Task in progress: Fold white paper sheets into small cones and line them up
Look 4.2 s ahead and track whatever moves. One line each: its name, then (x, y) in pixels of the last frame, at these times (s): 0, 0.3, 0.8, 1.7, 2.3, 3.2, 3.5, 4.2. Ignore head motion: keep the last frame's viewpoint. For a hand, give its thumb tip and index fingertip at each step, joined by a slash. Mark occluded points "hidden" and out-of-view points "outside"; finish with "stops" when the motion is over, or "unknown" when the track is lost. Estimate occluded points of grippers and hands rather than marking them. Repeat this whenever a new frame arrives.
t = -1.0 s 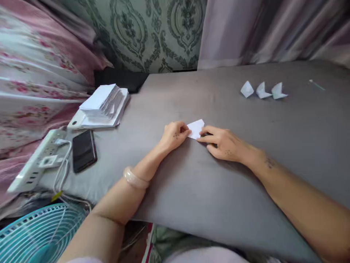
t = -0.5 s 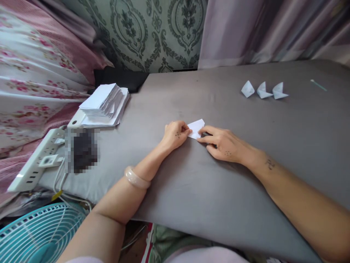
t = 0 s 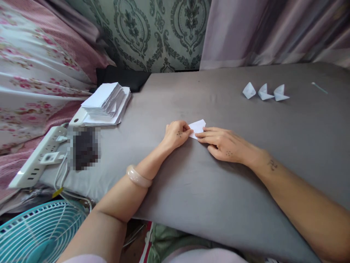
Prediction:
left hand: (191, 131)/(190, 133) (191, 131)/(190, 133) (191, 130)/(191, 133) (190, 129)/(188, 131) (200, 154)/(196, 138) (187, 142)/(191, 141) (196, 144)/(197, 141) (191, 135)/(194, 138)
right hand: (211, 143)/(196, 143) (210, 142)/(197, 145) (210, 143)/(198, 144) (208, 143)/(200, 145) (207, 143)/(194, 138) (206, 140)/(195, 138) (211, 136)/(198, 130) (207, 138)/(202, 139)

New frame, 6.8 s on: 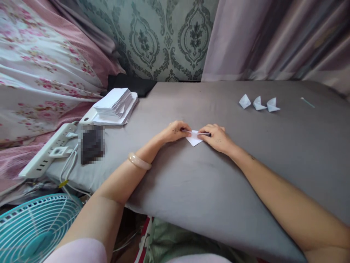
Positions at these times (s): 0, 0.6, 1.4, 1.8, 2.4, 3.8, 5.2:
left hand: (191, 135)/(191, 134) (184, 135)/(192, 137) (189, 136)/(184, 142) (189, 134)/(187, 129) (185, 128)/(186, 130) (191, 132)/(187, 134) (188, 136)/(186, 138)
right hand: (199, 136)/(197, 135) (206, 137)/(197, 138) (202, 139)/(205, 144) (201, 135)/(201, 130) (201, 135)/(200, 133) (202, 131)/(201, 129) (206, 137)/(206, 140)

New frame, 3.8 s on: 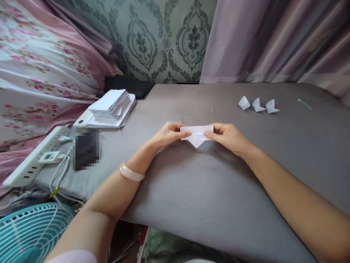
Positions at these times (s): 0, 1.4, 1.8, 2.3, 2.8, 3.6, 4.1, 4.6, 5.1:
left hand: (192, 134)/(188, 136) (188, 138)/(186, 141) (188, 136)/(185, 138) (189, 136)/(182, 140) (189, 136)/(182, 141) (187, 136)/(193, 131) (193, 145)/(192, 145) (185, 148)/(187, 150) (192, 140)/(191, 140)
right hand: (203, 133)/(202, 131) (207, 139)/(207, 142) (208, 137)/(208, 141) (206, 137)/(211, 142) (206, 137)/(212, 143) (209, 138)/(213, 139) (201, 145)/(194, 143) (198, 146)/(198, 141) (210, 141)/(210, 146)

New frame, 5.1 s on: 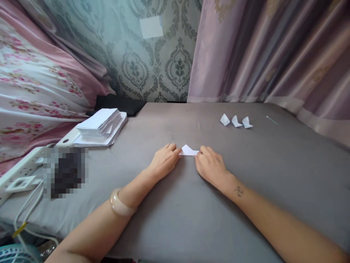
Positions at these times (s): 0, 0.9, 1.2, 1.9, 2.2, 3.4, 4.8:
folded white paper sheet: (188, 151) (194, 147) (187, 155) (185, 152) (185, 152) (184, 148) (186, 157)
left hand: (181, 156)/(180, 155) (192, 152)/(190, 153) (186, 146)/(188, 148) (184, 144)/(187, 144) (184, 144)/(187, 143) (183, 144)/(188, 141) (187, 146)/(191, 143)
right hand: (197, 156)/(198, 160) (194, 144)/(193, 147) (187, 152)/(186, 150) (189, 150)/(184, 143) (189, 151)/(183, 142) (187, 148)/(181, 140) (186, 144)/(186, 145)

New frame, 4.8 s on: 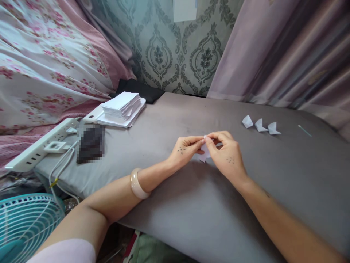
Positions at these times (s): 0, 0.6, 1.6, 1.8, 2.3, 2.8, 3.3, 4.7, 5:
folded white paper sheet: (204, 151) (204, 151) (206, 153) (203, 152) (199, 153) (198, 153) (201, 153) (198, 154) (197, 154)
left hand: (209, 141)/(212, 139) (209, 140)/(212, 138) (206, 137)/(210, 140) (204, 135)/(206, 141) (203, 133)/(204, 138) (202, 134)/(203, 139) (204, 141)/(201, 142) (199, 141)/(199, 142) (202, 139)/(201, 142)
right hand: (206, 138)/(206, 140) (208, 138)/(205, 139) (207, 139)/(203, 140) (205, 141)/(201, 141) (201, 140)/(198, 147) (195, 145)/(194, 145) (195, 147)/(198, 145) (203, 146)/(197, 138) (206, 151)/(197, 138)

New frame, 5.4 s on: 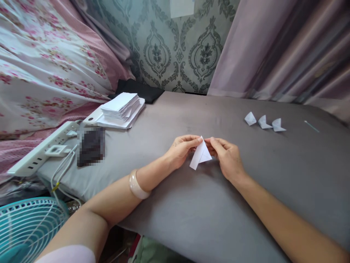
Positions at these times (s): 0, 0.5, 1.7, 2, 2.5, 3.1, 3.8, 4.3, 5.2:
folded white paper sheet: (201, 153) (200, 156) (201, 154) (209, 140) (202, 145) (204, 138) (204, 142) (204, 143) (203, 152)
left hand: (205, 139)/(203, 141) (205, 140)/(203, 145) (199, 145)/(198, 146) (196, 128)/(196, 142) (203, 136)/(201, 139) (204, 136)/(205, 135) (205, 137)/(206, 133) (205, 139)/(206, 132) (208, 142)/(210, 136)
right hand: (209, 139)/(203, 141) (202, 144)/(202, 148) (204, 150)/(197, 150) (201, 145)/(201, 147) (201, 147)/(203, 145) (211, 144)/(206, 136) (209, 145)/(204, 132) (208, 143)/(202, 134) (207, 140)/(205, 138)

